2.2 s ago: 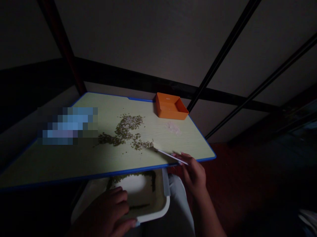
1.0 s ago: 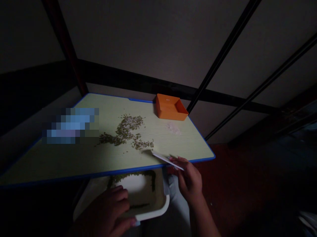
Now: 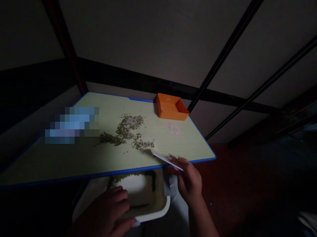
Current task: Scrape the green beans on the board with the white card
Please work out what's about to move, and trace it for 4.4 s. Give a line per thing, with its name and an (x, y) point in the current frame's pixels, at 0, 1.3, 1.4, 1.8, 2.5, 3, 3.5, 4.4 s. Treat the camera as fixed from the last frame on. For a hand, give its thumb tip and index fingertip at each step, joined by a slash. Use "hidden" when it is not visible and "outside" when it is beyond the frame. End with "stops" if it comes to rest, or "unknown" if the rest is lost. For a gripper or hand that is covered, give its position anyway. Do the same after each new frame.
white card: (167, 160) (168, 159) (167, 159) (172, 160) (168, 160) (165, 168) (165, 172) (171, 157)
left hand: (132, 221)/(127, 220) (132, 216)/(127, 221) (132, 213)/(126, 221) (131, 214)/(126, 219) (131, 212)/(127, 217) (128, 197)/(127, 204) (130, 196)/(129, 199) (127, 195)/(130, 176)
right hand: (178, 170)/(172, 164) (178, 169)/(172, 164) (178, 168)/(171, 163) (183, 170)/(177, 165) (178, 168)/(172, 165) (175, 174)/(169, 173) (175, 177)/(169, 176) (182, 152)/(182, 148)

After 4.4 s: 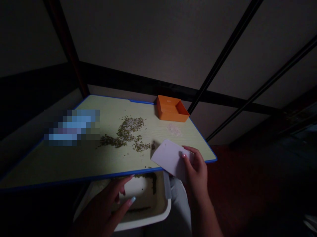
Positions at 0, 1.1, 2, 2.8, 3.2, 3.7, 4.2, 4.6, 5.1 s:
white card: (172, 159) (177, 145) (166, 140) (168, 137) (168, 138) (168, 139) (169, 141) (170, 143) (175, 142)
left hand: (128, 197)/(131, 178) (128, 197)/(129, 171) (131, 192)/(130, 168) (131, 191)/(130, 165) (130, 191)/(129, 166) (130, 192)/(128, 166) (131, 190)/(126, 165) stops
right hand: (183, 154)/(183, 150) (187, 141)/(185, 140) (173, 135)/(172, 130) (177, 132)/(175, 129) (177, 133)/(174, 129) (176, 134)/(174, 130) (176, 135)/(174, 131) (177, 135)/(173, 132) (183, 136)/(180, 133)

